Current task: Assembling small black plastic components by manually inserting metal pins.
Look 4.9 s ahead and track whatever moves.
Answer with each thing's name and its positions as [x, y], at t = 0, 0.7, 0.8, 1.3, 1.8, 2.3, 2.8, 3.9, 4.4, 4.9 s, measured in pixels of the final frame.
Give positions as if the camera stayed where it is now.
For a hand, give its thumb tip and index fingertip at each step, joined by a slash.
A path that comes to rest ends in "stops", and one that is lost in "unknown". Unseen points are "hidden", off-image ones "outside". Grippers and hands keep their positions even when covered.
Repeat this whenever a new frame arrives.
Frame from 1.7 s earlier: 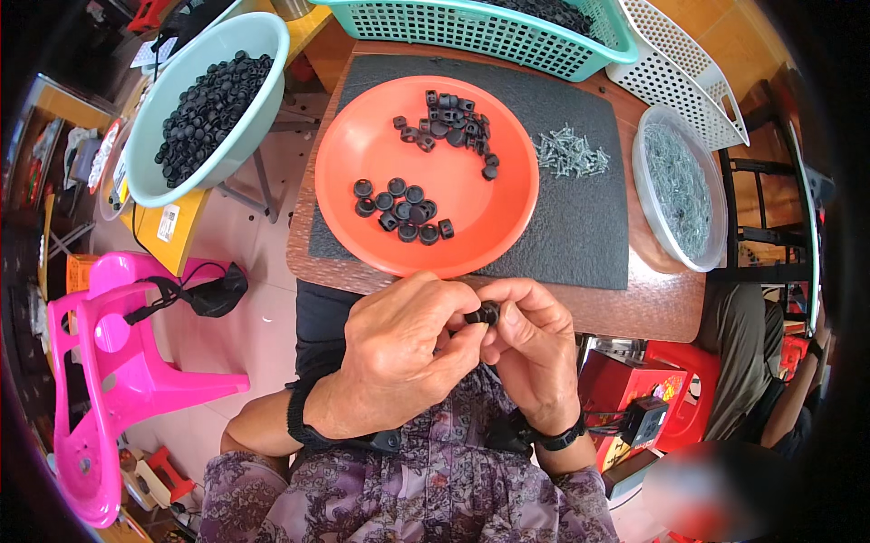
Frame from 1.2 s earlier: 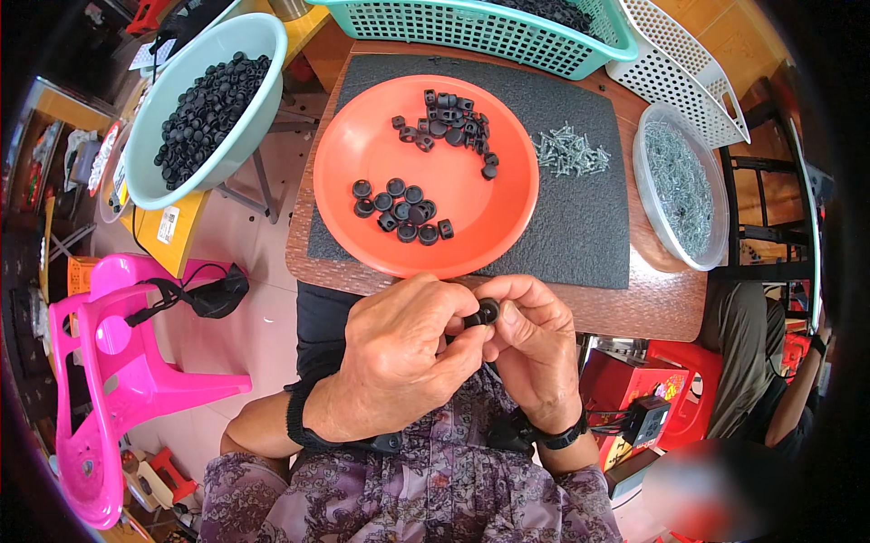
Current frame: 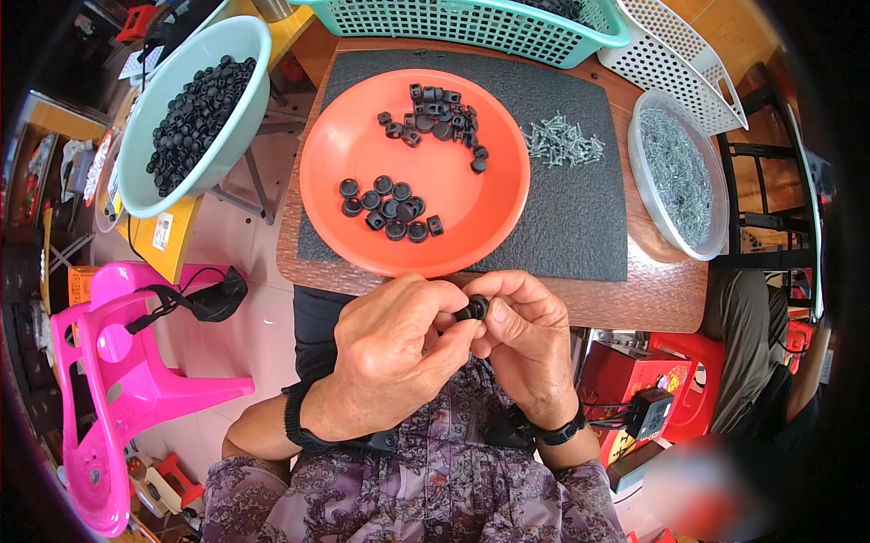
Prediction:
small black plastic plunger: [462, 314] [465, 317] [466, 317] [466, 316] [468, 310] [468, 311] [470, 312] [468, 311] [474, 313] [481, 315]
left hand: [464, 321]/[462, 304] [471, 328]/[465, 313] [471, 330]/[464, 314] [471, 330]/[462, 301] [468, 318]/[461, 298] [469, 317]/[459, 301] [472, 317]/[461, 304] [467, 314]/[460, 306] [475, 321]/[466, 303] [484, 323]/[468, 310]
right hand: [498, 301]/[476, 284] [491, 313]/[487, 292] [492, 313]/[488, 289] [492, 312]/[487, 291] [490, 305]/[486, 287] [489, 308]/[485, 287] [491, 308]/[486, 293] [484, 310]/[480, 296] [487, 317]/[490, 298] [498, 319]/[502, 302]

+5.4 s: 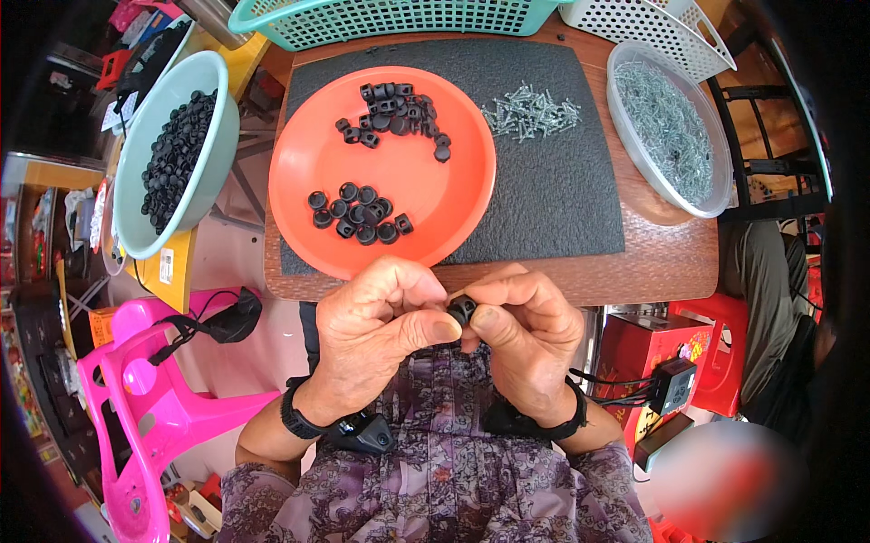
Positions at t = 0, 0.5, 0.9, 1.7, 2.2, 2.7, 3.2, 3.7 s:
black plastic cord-lock housing: [462, 310] [465, 314] [461, 315] [466, 320] [470, 326] [457, 326] [442, 311] [444, 314]
small black plastic plunger: [455, 311] [459, 317] [454, 317] [460, 323] [465, 328] [451, 328] [435, 313] [437, 314]
left hand: [458, 328]/[437, 291] [460, 333]/[455, 300] [465, 335]/[451, 306] [470, 343]/[455, 300] [471, 350]/[457, 310] [446, 344]/[446, 307] [422, 321]/[433, 290] [418, 303]/[436, 282]
right hand: [479, 312]/[480, 294] [485, 318]/[481, 302] [477, 318]/[475, 300] [485, 319]/[485, 303] [490, 325]/[489, 313] [482, 330]/[478, 315] [474, 319]/[461, 299] [467, 324]/[461, 298]

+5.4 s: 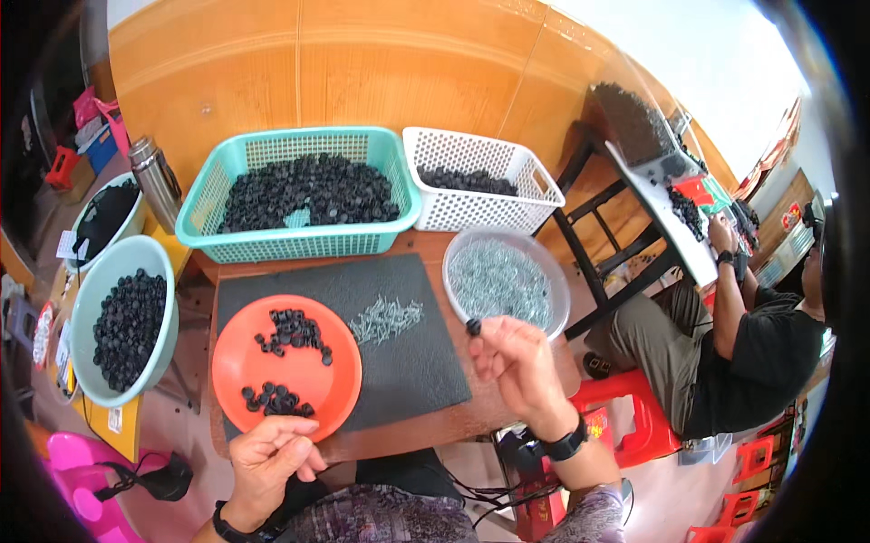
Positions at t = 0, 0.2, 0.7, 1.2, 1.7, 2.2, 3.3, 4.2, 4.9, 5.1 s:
black plastic cord-lock housing: [473, 327] [498, 214] hidden hidden hidden hidden hidden hidden hidden hidden
black plastic cord-lock housing: [279, 352] [279, 352] [279, 352] hidden hidden hidden [281, 404] [298, 428] [309, 440] [294, 421]
left hand: [305, 440]/[310, 428] [285, 429]/[292, 415] [253, 394]/[253, 380] [272, 356]/[277, 342] [278, 384]/[277, 379] [287, 372]/[289, 370] [272, 403]/[290, 397] [290, 428]/[305, 421] [299, 441]/[314, 428] [293, 429]/[294, 412]
right hand: [488, 326]/[478, 330] [514, 221]/[510, 236] [457, 233]/[452, 227] [381, 351]/[376, 344] [417, 340]/[414, 334] [416, 327]/[404, 316] [408, 341]/[397, 334] [416, 346]/[418, 341] [357, 437]/[352, 429] [367, 425]/[361, 419]

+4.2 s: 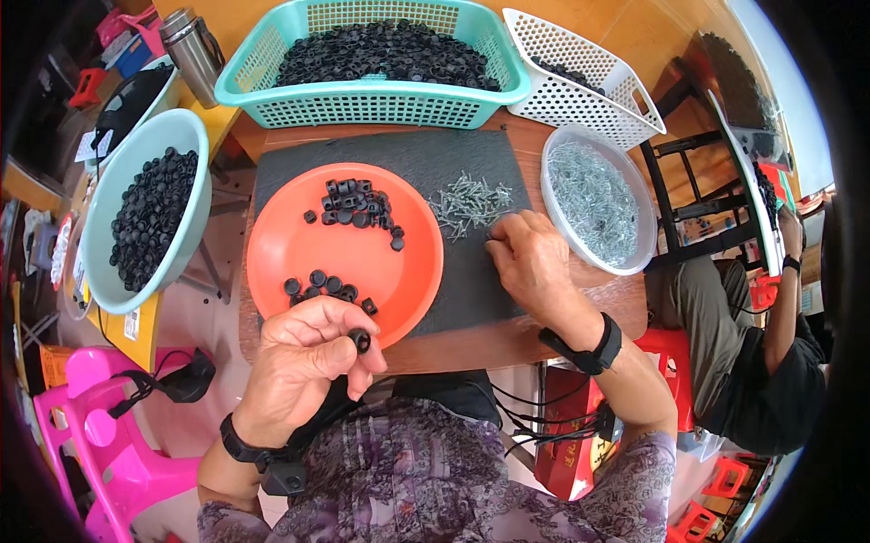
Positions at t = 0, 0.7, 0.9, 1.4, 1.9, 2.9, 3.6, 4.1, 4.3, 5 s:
black plastic cord-lock housing: [359, 339] [373, 355] [354, 328] [367, 283] stops
small black plastic plunger: [310, 216] [310, 216] [310, 216] [310, 216] [311, 216] [329, 263] [378, 347] [383, 358] stops
small metal spring pin: hidden [411, 342] [429, 329] [450, 325] [458, 323] [440, 328] [388, 353] [390, 355] hidden hidden
left hand: [350, 339]/[367, 328] [359, 357]/[380, 339] [353, 340]/[356, 315] [353, 269]/[357, 248] [299, 219]/[307, 200] [321, 280]/[322, 269] [367, 355]/[381, 338] [369, 361]/[380, 345] [373, 360]/[379, 345] [378, 365]/[384, 351]
right hand: [500, 244]/[505, 239] [435, 355]/[434, 345] [449, 340]/[445, 332] [463, 333]/[464, 326] [471, 331]/[472, 326] [456, 336]/[455, 329] [407, 356]/[403, 335] [407, 353]/[406, 340] stops

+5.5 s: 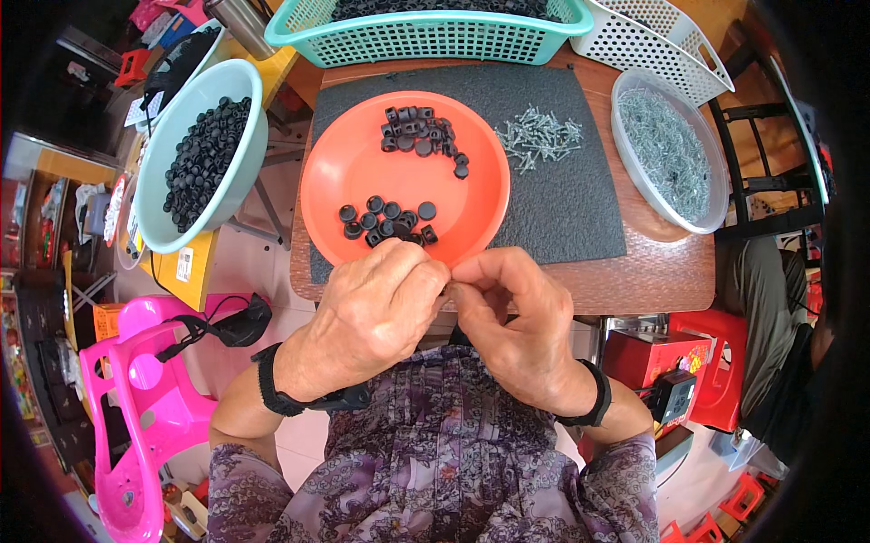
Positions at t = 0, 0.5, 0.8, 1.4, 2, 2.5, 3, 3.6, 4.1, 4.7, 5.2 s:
small black plastic plunger: [435, 290] [433, 289] [432, 293] [418, 292] [422, 294] [419, 294] [418, 290] [419, 290] [421, 284] [383, 257] [375, 259]
small metal spring pin: hidden hidden [444, 293] [431, 299] [435, 300] [429, 301] [429, 297] [427, 293] [425, 289] [391, 257] [384, 258]
left hand: [424, 289]/[433, 279] [424, 298]/[432, 279] [436, 311]/[439, 279] [414, 306]/[413, 272] [422, 310]/[420, 277] [415, 307]/[413, 277] [407, 295]/[412, 272] [414, 299]/[415, 277] [409, 293]/[408, 265] [376, 263]/[374, 241] [368, 265]/[369, 242]
right hand: [464, 291]/[468, 277] [457, 298]/[463, 282] [460, 292]/[467, 277] [454, 306]/[451, 291] [456, 303]/[456, 286] [448, 304]/[451, 293] [447, 301]/[450, 289] [448, 300]/[448, 285] [439, 297]/[445, 288] [453, 206]/[439, 185] [446, 214]/[433, 193]

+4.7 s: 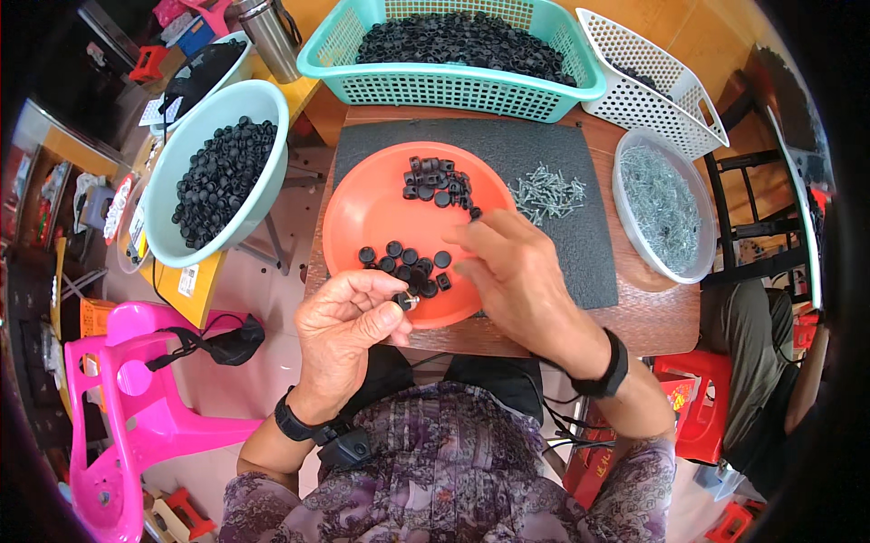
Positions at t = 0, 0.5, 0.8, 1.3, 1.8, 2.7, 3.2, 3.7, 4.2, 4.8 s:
black plastic cord-lock housing: [442, 258] [447, 255] [450, 292] [453, 307] [462, 314] stops
small black plastic plunger: [404, 300] [397, 302] [419, 303] [440, 312] [435, 325] [441, 327] stops
small metal spring pin: [412, 301] [405, 302] [429, 303] [451, 312] [447, 324] stops
left hand: [398, 306]/[396, 285] [391, 307]/[391, 285] [409, 308]/[410, 288] [432, 322]/[431, 297] [434, 339]/[430, 308] [444, 337]/[437, 319] [447, 338]/[431, 320] stops
right hand: [469, 257]/[458, 237] [459, 262]/[449, 243] [457, 310]/[451, 278] [466, 322]/[459, 289] [478, 323]/[467, 293] [467, 333]/[463, 299] [463, 332]/[462, 299] [462, 331]/[462, 298] [467, 329]/[466, 298] [473, 329]/[470, 298]

